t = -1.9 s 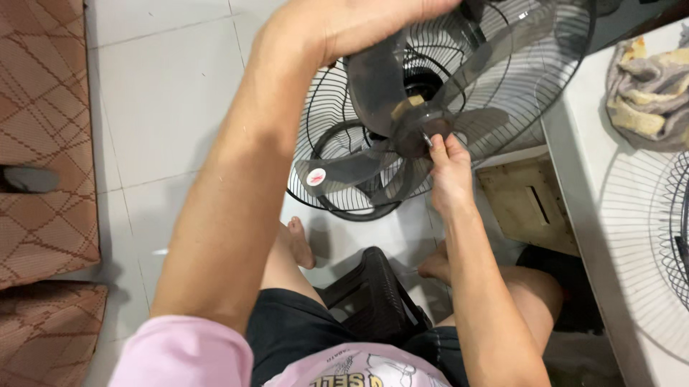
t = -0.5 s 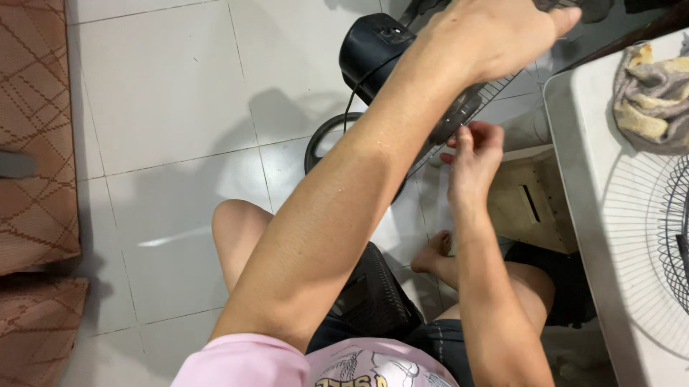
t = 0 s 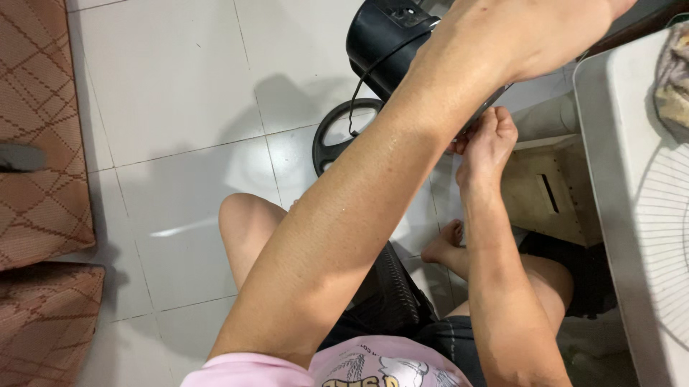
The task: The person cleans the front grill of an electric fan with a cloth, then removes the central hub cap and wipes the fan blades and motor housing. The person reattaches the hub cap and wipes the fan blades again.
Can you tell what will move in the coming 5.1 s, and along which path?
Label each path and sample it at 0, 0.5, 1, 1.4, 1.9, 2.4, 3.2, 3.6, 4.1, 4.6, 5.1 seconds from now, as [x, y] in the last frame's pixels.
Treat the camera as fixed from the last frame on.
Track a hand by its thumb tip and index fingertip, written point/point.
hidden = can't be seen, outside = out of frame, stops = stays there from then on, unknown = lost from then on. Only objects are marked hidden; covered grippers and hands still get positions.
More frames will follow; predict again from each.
black stand fan with rear wire grill: [407, 67] [400, 61] [399, 60] [397, 59] [430, 87] [420, 76] [426, 75] [427, 75] [422, 74] stops
translucent grey three-blade fan propeller: [474, 118] [477, 107] [475, 109] [473, 111] [471, 113] [459, 103] [471, 104] [472, 101] [466, 104] [463, 105] [468, 102]
left hand: outside/[568, 38] outside/[570, 30] outside/[592, 15] outside/[600, 10] [503, 205]/[487, 171] [449, 123]/[439, 100] [456, 120]/[447, 111] [456, 124]/[449, 110] [454, 132]/[451, 119] [449, 137]/[451, 127] [457, 115]/[446, 98]
right hand: [488, 104]/[478, 121] [479, 109]/[470, 123] [475, 113]/[476, 121] [481, 116]/[480, 119] [481, 117]/[481, 121] [469, 110]/[469, 118] [475, 109]/[472, 123] [478, 110]/[475, 121] [475, 105]/[472, 125] [470, 116]/[464, 130] [468, 124]/[471, 131]

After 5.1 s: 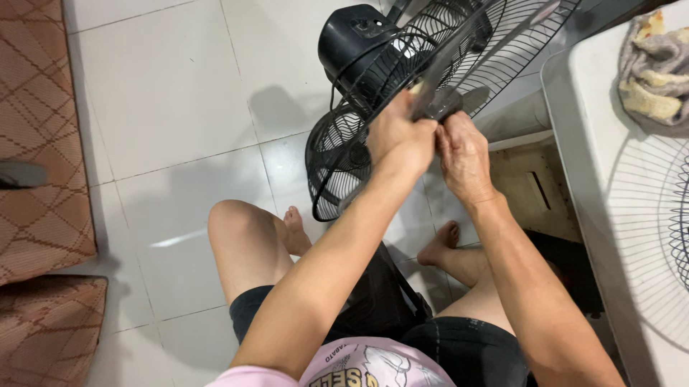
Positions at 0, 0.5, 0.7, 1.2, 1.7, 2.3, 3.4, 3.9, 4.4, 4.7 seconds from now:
black stand fan with rear wire grill: [394, 77] [398, 87] [402, 86] [394, 82] [390, 82] [405, 79] [398, 84] [395, 83] [402, 87] [412, 94]
translucent grey three-blade fan propeller: [439, 105] [442, 111] [438, 118] [436, 113] [430, 111] [444, 110] [446, 105] [447, 102] [457, 106] [453, 111]
left hand: [429, 118]/[419, 102] [422, 141]/[418, 139] [418, 148]/[414, 121] [413, 143]/[401, 137] [419, 134]/[408, 107] [417, 119]/[427, 119] [422, 109]/[427, 94] [424, 115]/[427, 95] [415, 133]/[420, 112] [413, 136]/[413, 116]
right hand: [441, 126]/[445, 133] [445, 127]/[445, 137] [451, 119]/[444, 141] [440, 126]/[438, 138] [437, 127]/[444, 129] [444, 122]/[448, 124] [432, 110]/[463, 75] [430, 93]/[459, 65] [428, 109]/[470, 72] [444, 108]/[464, 82]

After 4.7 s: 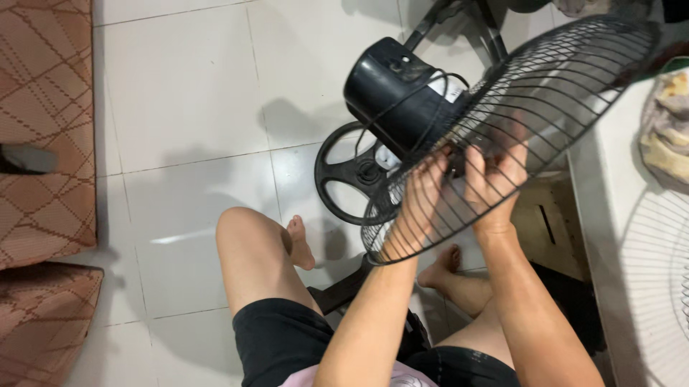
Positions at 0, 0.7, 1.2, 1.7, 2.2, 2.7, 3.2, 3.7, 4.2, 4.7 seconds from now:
black stand fan with rear wire grill: [439, 129] [438, 125] [429, 123] [436, 122] [440, 118] [435, 108] [437, 110] [429, 99] [464, 109] [464, 109]
translucent grey three-blade fan propeller: [479, 151] [479, 155] [475, 152] [479, 156] [475, 155] [462, 144] [464, 145] [430, 140] [463, 148] [451, 135]
left hand: [435, 169]/[437, 150] [452, 170]/[454, 147] [454, 169]/[458, 143] [452, 171]/[459, 144] [437, 169]/[451, 154] [430, 153]/[447, 145] [433, 157]/[447, 140] [377, 165]/[388, 154] [446, 151]/[429, 109] [412, 137]/[407, 124]
right hand: [472, 148]/[495, 125] [489, 160]/[478, 166] [482, 158]/[476, 164] [488, 163]/[478, 165] [481, 159]/[471, 168] [470, 154]/[475, 155] [491, 152]/[500, 145] [442, 147]/[460, 139] [460, 169]/[462, 174] [454, 156]/[453, 162]

